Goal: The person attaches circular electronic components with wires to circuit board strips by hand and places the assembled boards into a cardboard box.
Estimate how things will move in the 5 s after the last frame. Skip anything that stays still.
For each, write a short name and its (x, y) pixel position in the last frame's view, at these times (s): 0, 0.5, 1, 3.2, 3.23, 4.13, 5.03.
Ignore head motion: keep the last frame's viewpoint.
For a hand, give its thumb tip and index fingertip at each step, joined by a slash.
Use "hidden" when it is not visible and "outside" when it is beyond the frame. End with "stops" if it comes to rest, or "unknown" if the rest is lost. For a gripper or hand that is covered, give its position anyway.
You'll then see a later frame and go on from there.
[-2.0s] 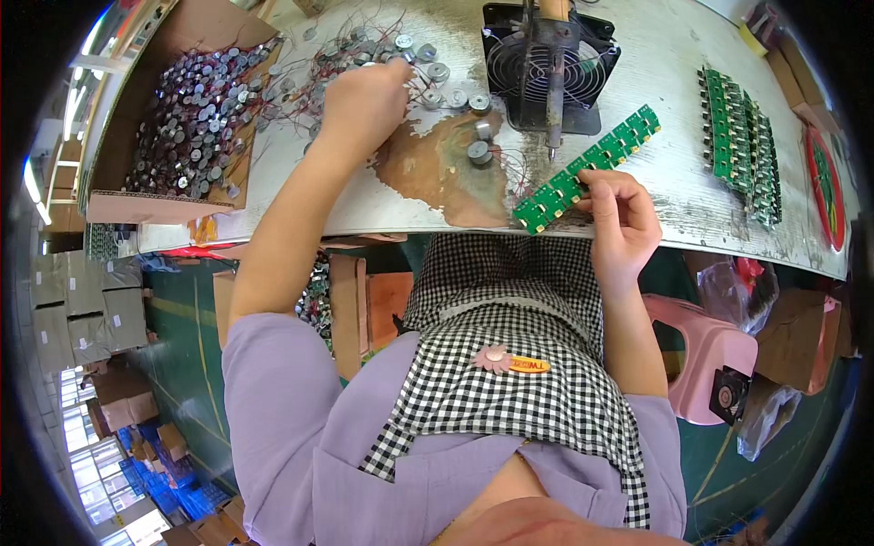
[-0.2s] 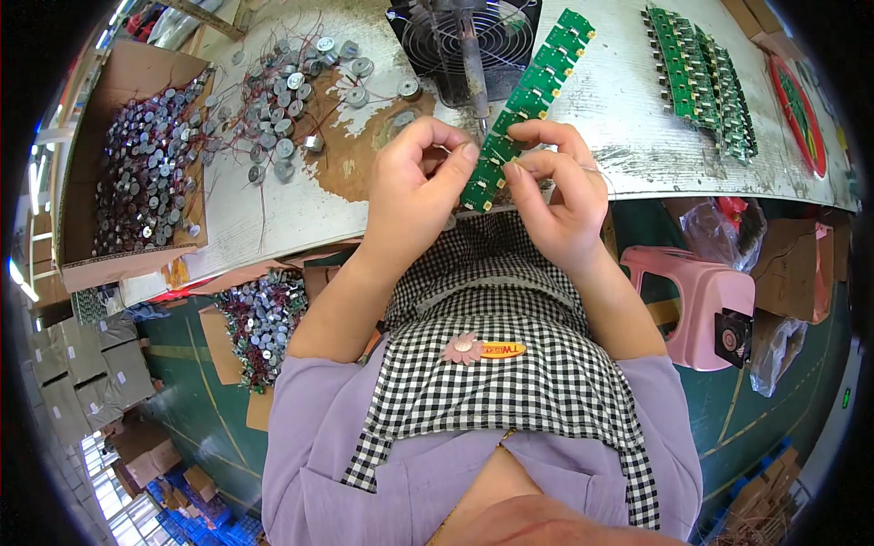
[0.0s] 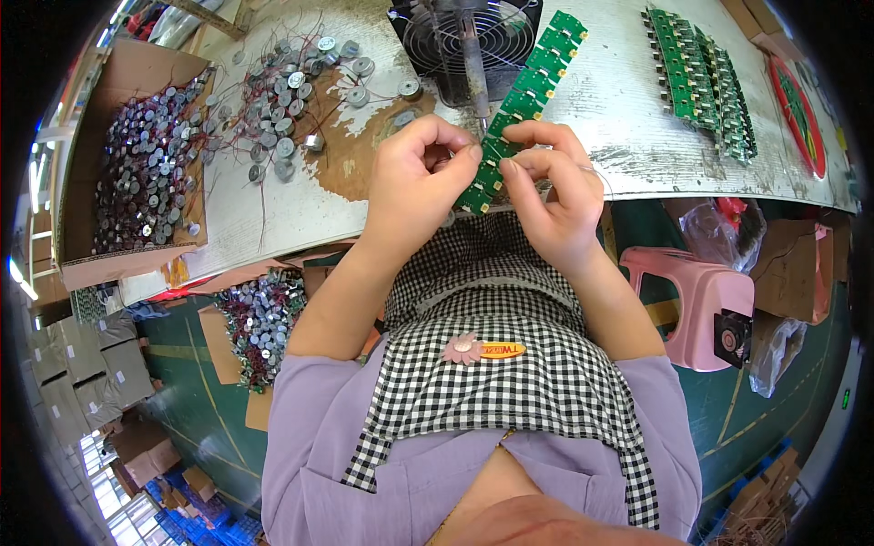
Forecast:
green circuit board strip: (520, 112) (531, 118) (523, 140) (523, 119) (523, 119) (517, 126) (518, 148)
left hand: (476, 149)/(466, 148) (483, 159)/(472, 156) (377, 107)/(377, 97) (469, 148)/(460, 147) (469, 148)/(459, 146) (475, 141)/(467, 144) (388, 93)/(371, 74)
right hand: (508, 164)/(516, 166) (518, 160)/(529, 159) (534, 146)/(538, 152) (515, 166)/(523, 165) (515, 166)/(523, 165) (512, 166)/(520, 165) (558, 136)/(555, 143)

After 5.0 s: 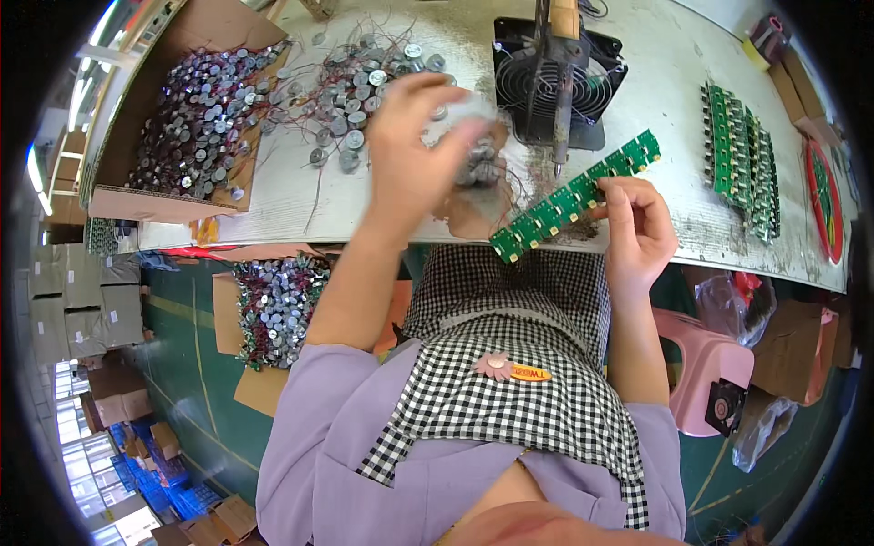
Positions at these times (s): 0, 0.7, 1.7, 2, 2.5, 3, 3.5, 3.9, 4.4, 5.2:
green circuit board strip: (576, 195) (563, 196) (561, 194) (570, 191) (565, 192) (566, 188) (566, 193) (564, 187) (574, 200) (555, 210)
left hand: (473, 117)/(461, 94) (425, 107)/(422, 107) (496, 185)/(497, 187) (524, 191)/(523, 178) (517, 186)/(513, 188) (536, 189)/(530, 186) (540, 191)/(532, 190) (544, 177)/(535, 178) (548, 199)/(534, 197) (418, 132)/(419, 118)
right hand: (613, 192)/(609, 198) (581, 206)/(583, 206) (573, 214)/(582, 216) (574, 217)/(581, 221) (566, 215)/(575, 217) (565, 211)/(574, 210) (568, 216)/(583, 215) (566, 200)/(574, 200) (571, 213)/(582, 211) (584, 200)/(583, 201)

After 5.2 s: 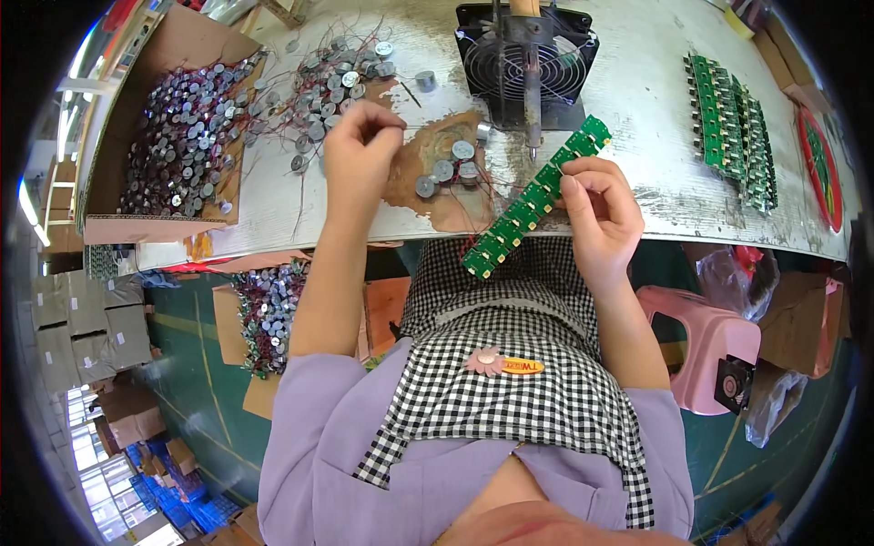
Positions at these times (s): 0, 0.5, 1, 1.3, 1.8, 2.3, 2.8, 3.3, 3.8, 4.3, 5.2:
green circuit board strip: (538, 195) (540, 195) (538, 193) (531, 196) (535, 186) (534, 195) (531, 194) (534, 211) (530, 211) stops
round silver component with wires: (425, 82) (425, 82) (425, 82) (425, 82) (425, 82) (425, 82) (425, 82) (425, 82) (405, 78) hidden hidden
left hand: (394, 130)/(394, 116) (420, 156)/(420, 144) (455, 166)/(456, 165) (496, 179)/(494, 178) (512, 155)/(506, 160) (518, 173)/(512, 172) (516, 172)/(511, 171) (508, 177)/(502, 165) (392, 69)/(392, 55) (410, 130)/(421, 122) (515, 180)/(508, 178)
right hand: (568, 183)/(567, 184) (556, 191)/(565, 189) (552, 199)/(559, 199) (556, 206)/(565, 205) (556, 189)/(566, 186) (556, 199)/(564, 199) (548, 194)/(558, 193) (586, 175)/(587, 178) (578, 175)/(578, 179) (564, 182)/(570, 182) (555, 195)/(567, 198)

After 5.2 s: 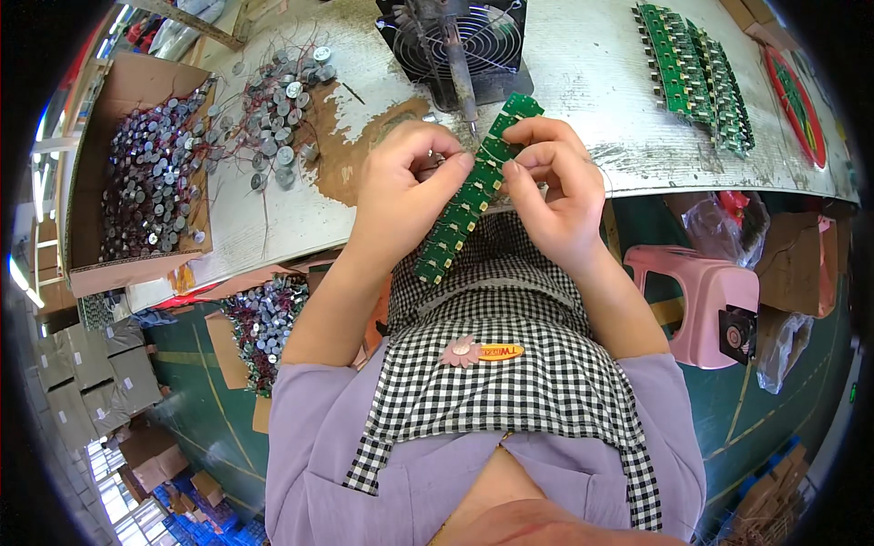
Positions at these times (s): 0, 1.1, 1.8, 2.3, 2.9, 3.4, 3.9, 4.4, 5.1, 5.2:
green circuit board strip: (477, 188) (472, 191) (487, 201) (476, 200) (463, 202) (460, 197) (457, 193) (457, 200) (464, 206) (466, 206)
thin solder wire: (498, 162) (492, 155) hidden hidden hidden (500, 158) (485, 148) (492, 154) hidden hidden
left hand: (464, 159)/(458, 158) (465, 146)/(459, 148) (484, 168)/(476, 164) (323, 27)/(314, 26) (432, 158)/(430, 154) (466, 160)/(461, 157) (461, 155)/(456, 150) (463, 152)/(457, 151) (367, 93)/(359, 84) (333, 73)/(325, 64)
right hand: (507, 167)/(520, 167) (499, 160)/(511, 158) (522, 158)/(529, 154) (523, 142)/(528, 146) (513, 160)/(517, 159) (509, 163)/(516, 163) (495, 154)/(502, 152) (499, 159)/(506, 157) (522, 149)/(527, 151) (523, 146)/(529, 149)

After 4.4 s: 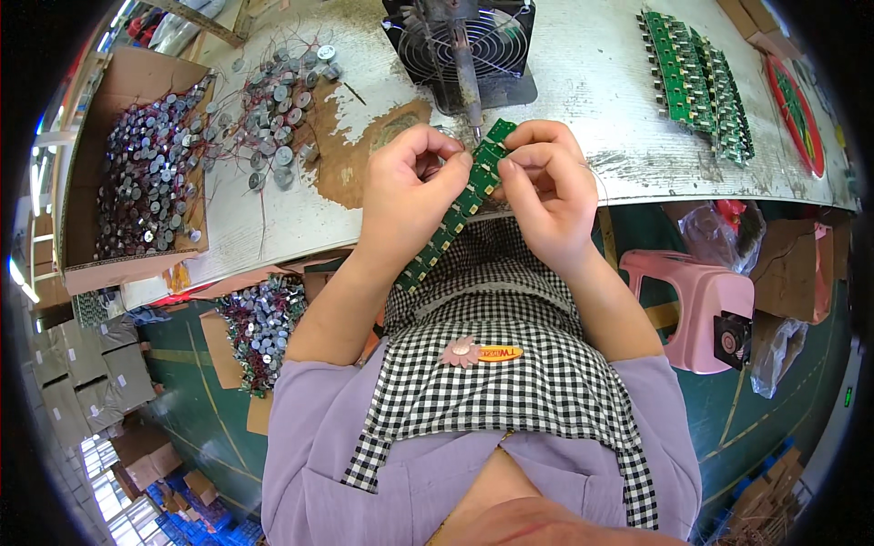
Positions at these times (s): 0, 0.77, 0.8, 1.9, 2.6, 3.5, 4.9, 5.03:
green circuit board strip: (459, 205) (466, 211) (468, 210) (462, 214) (451, 217) (451, 222) (449, 222) (462, 222)
thin solder wire: (496, 160) hidden hidden hidden (497, 165) (504, 163) (499, 155) (541, 148)
left hand: (466, 157)/(459, 156) (370, 94)/(362, 84) (335, 72)/(327, 63) (401, 166)/(412, 165) (463, 155)/(467, 157) (472, 167)/(469, 168) (399, 167)/(394, 134) (365, 236)/(405, 204)
right hand: (502, 165)/(510, 163) (525, 154)/(530, 157) (527, 152)/(532, 155) (516, 171)/(520, 171) (503, 170)/(511, 170) (512, 172)/(515, 173) (500, 160)/(514, 156) (519, 149)/(530, 145)

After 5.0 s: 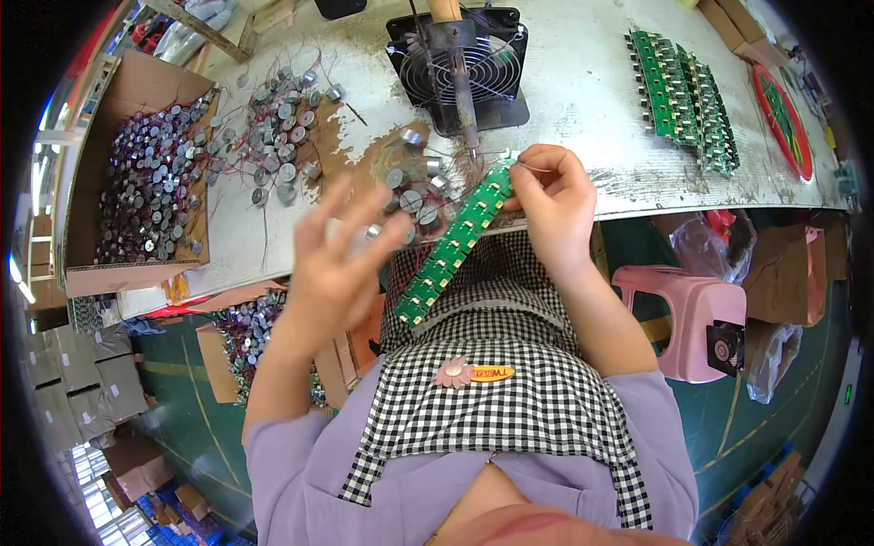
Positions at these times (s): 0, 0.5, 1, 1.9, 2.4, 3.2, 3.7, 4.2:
green circuit board strip: (457, 239) (387, 251) (334, 267) (313, 201) (333, 221) (326, 217) (346, 215) (351, 218)
thin solder wire: (533, 168) (431, 279) (358, 317) hidden hidden hidden hidden hidden
left hand: (365, 251)/(405, 221) (328, 227)/(345, 212) (286, 215)/(330, 214) (305, 209)/(325, 189) (303, 203)/(317, 185) (310, 223)/(331, 204) (324, 214)/(344, 202) (332, 214)/(357, 215)
right hand: (512, 169)/(522, 165) (444, 240)/(432, 216) (344, 272)/(342, 263) (336, 226)/(343, 222) (340, 245)/(346, 237) (337, 202)/(348, 196) (373, 231)/(380, 234) (373, 242)/(378, 234)

